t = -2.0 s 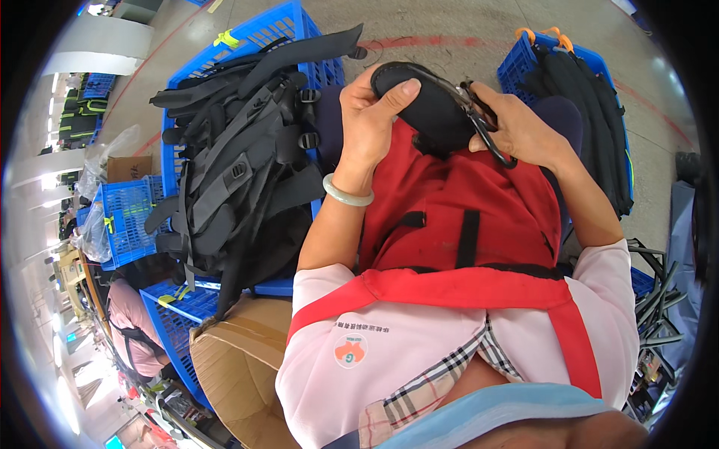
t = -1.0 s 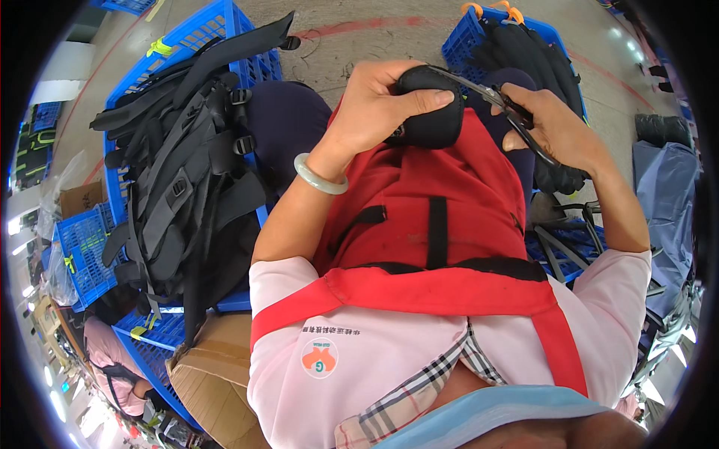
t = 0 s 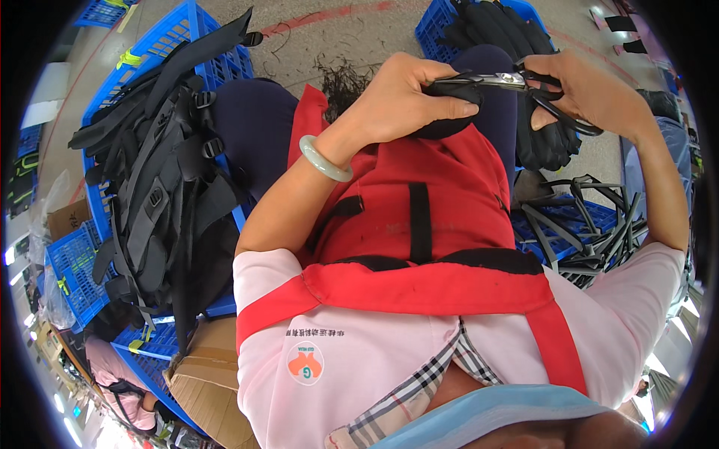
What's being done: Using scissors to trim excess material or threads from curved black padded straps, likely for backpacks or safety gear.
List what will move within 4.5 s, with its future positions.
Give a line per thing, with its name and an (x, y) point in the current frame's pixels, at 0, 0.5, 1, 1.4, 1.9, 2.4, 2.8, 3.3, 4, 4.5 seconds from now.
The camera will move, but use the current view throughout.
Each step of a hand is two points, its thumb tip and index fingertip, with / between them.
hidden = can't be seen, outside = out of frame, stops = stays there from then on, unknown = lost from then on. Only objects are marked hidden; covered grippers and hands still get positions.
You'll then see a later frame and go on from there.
black-handled scissors: (521, 84) (519, 76) (498, 77) (534, 59) (489, 74) (449, 97) (429, 94) (419, 100) (409, 107) (402, 103)
curved black padded strap: (447, 121) (451, 124) (449, 121) (415, 66) (362, 9) (327, 9) (296, 17) (297, 27) (280, 44) (283, 43)
left hand: (467, 114)/(465, 103) (475, 117)/(468, 111) (466, 116)/(458, 111) (406, 104)/(414, 107) (411, 27)/(421, 23) (403, 44)/(392, 27) (373, 64)/(363, 39) (375, 76)/(367, 53) (350, 83)/(339, 54) (366, 95)/(357, 78)
right hand: (535, 129)/(543, 79) (547, 113)/(558, 63) (548, 95)/(556, 74) (540, 88)/(559, 62) (478, 95)/(481, 104) (433, 110)/(448, 111) (429, 139)/(426, 103) (414, 146)/(420, 108) (404, 143)/(416, 119) (401, 151)/(414, 108)

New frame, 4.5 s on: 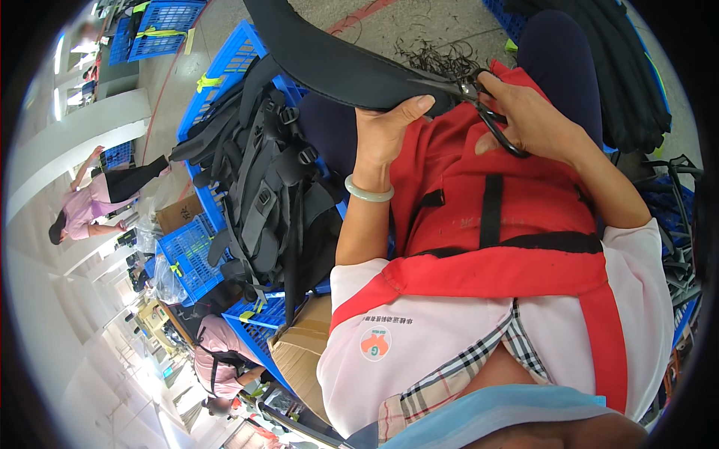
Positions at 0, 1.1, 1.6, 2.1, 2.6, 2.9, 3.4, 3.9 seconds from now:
black-handled scissors: (473, 97) (467, 105) (464, 85) (483, 77) (441, 93) (443, 95) (438, 87) (480, 42)
curved black padded strap: (335, 67) (341, 74) (359, 62) (351, 110) (354, 92) (354, 98) (362, 90) outside
left hand: (429, 100)/(416, 85) (417, 99)/(399, 84) (446, 99)/(438, 84) (341, 102)/(337, 86) (387, 104)/(376, 83) (388, 111)/(376, 87) (387, 102)/(375, 86) (386, 38)/(377, 24)
right hand: (478, 148)/(487, 99) (469, 151)/(484, 107) (455, 118)/(462, 102) (493, 118)/(479, 95) (469, 127)/(463, 93) (475, 134)/(462, 92) (455, 116)/(452, 96) (499, 59)/(485, 24)

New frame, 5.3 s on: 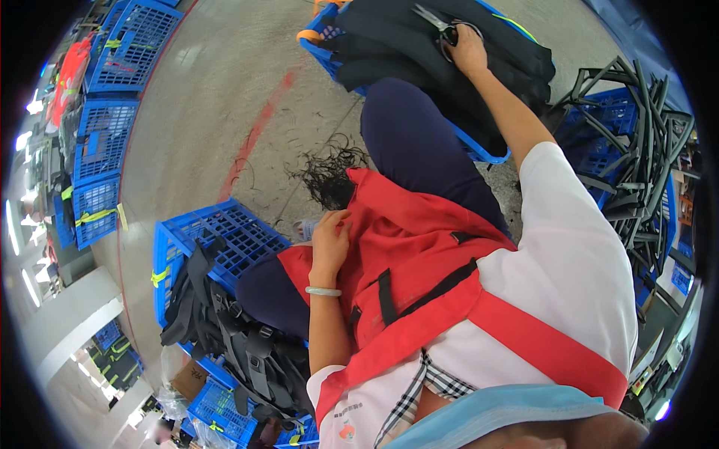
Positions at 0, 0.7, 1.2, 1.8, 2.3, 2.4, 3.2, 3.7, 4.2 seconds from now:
black-handled scissors: (443, 29) (351, 45) (313, 145) (278, 220) (293, 240) (296, 241) (293, 211) (285, 266) (285, 279)
curved black padded strap: (195, 318) (195, 318) (188, 297) (210, 297) (228, 312) (229, 310) (213, 341) (221, 356) (227, 360)
left hand: (348, 224)/(347, 214) (222, 309)/(221, 295) (185, 243)/(191, 243) (298, 268)/(289, 261) (290, 282)/(278, 263) (295, 277)/(282, 260) (225, 300)/(215, 295) (240, 319)/(225, 310) (250, 318)/(238, 314)
right hand: (444, 40)/(454, 30) (362, 56)/(363, 49) (322, 161)/(326, 150) (291, 250)/(293, 237) (308, 273)/(307, 258) (311, 273)/(308, 256) (305, 227)/(291, 213) (319, 287)/(288, 252) (307, 305)/(287, 267)

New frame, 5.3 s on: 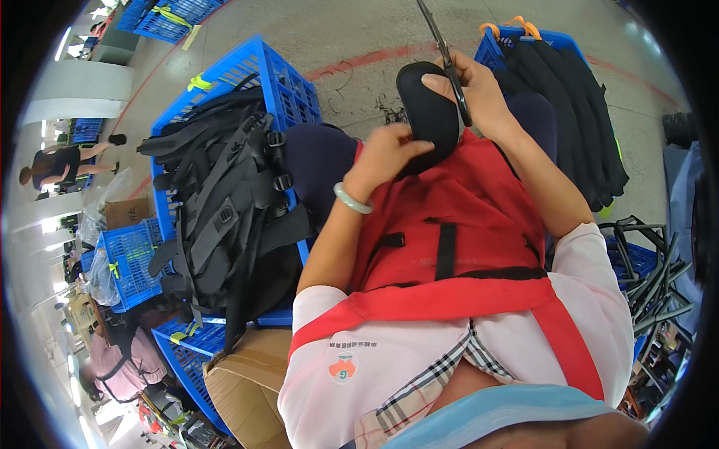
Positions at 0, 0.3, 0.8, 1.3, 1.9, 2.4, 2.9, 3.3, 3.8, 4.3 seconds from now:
black-handled scissors: (449, 67) (446, 80) (480, 134) (477, 142) (509, 148) (536, 160) (549, 165) (549, 161) (533, 162) (548, 164)
curved black padded strap: (429, 123) (425, 135) (414, 147) (418, 153) (440, 160) (468, 178) (482, 190) (490, 196) (486, 207) (483, 203)
left hand: (425, 150)/(415, 147) (422, 114)/(419, 103) (412, 121)/(413, 103) (418, 127)/(421, 113) (448, 141)/(449, 120) (483, 166)/(486, 154) (497, 183)/(501, 168) (504, 193)/(506, 181) (503, 201)/(506, 188) (488, 194)/(496, 174)
right hand: (424, 80)/(439, 82) (423, 92)/(431, 93) (474, 176)/(486, 134) (474, 186)/(484, 149) (507, 190)/(518, 157) (532, 202)/(548, 162) (553, 203)/(568, 166) (571, 186)/(569, 150) (534, 189)/(564, 162) (557, 198)/(572, 174)

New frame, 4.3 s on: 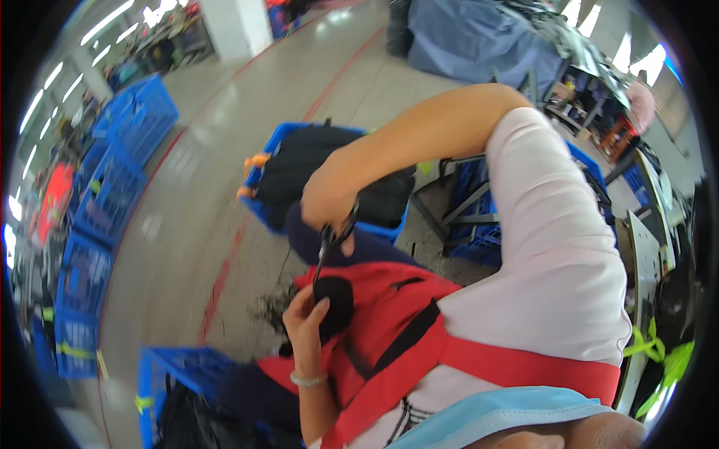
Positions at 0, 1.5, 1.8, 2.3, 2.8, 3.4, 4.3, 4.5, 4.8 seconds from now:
black-handled scissors: (326, 242) (311, 308) (302, 314) (302, 318) (287, 307) (286, 299) (279, 318) (274, 292) (270, 293)
curved black padded strap: (334, 308) (220, 355) (221, 354) (227, 356) (232, 346) (244, 361) (247, 348) (244, 344) (279, 314)
left hand: (328, 301)/(318, 286) (274, 338)/(268, 333) (276, 338)/(272, 335) (281, 343)/(275, 338) (294, 333)/(287, 328) (240, 356)/(232, 351) (254, 346)/(244, 341) (257, 337)/(247, 334) (263, 319)/(260, 310)
right hand: (353, 247)/(346, 220) (341, 326)/(318, 299) (331, 336)/(309, 305) (322, 338)/(313, 312) (294, 328)/(292, 309) (299, 311)/(286, 307) (302, 331)/(292, 322) (282, 310)/(283, 308) (289, 313)/(288, 304)

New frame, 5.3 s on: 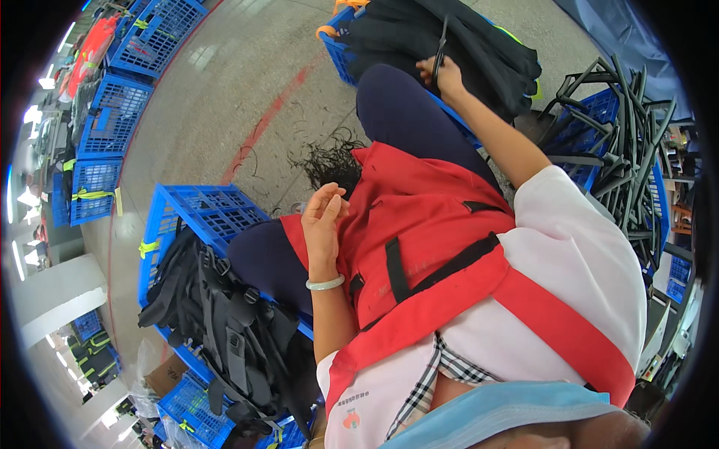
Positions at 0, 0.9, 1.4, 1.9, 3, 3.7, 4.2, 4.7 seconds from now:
black-handled scissors: (440, 54) (463, 57) (459, 28) hidden (357, 193) (359, 202) stops
curved black padded strap: (444, 51) (449, 50) (442, 43) (310, 148) (250, 225) (251, 230) stops
left hand: (336, 198)/(335, 185) (347, 208)/(345, 198) (334, 205)/(322, 191) (341, 179)/(342, 181) (300, 222)/(284, 215) (312, 225)/(293, 218) stops
right hand: (421, 60)/(426, 61) (467, 71)/(476, 61) (457, 44)/(466, 32) (300, 76)/(305, 60) (383, 227)/(368, 187) (390, 239)/(366, 189) (393, 233)/(379, 193) (404, 233)/(373, 185)

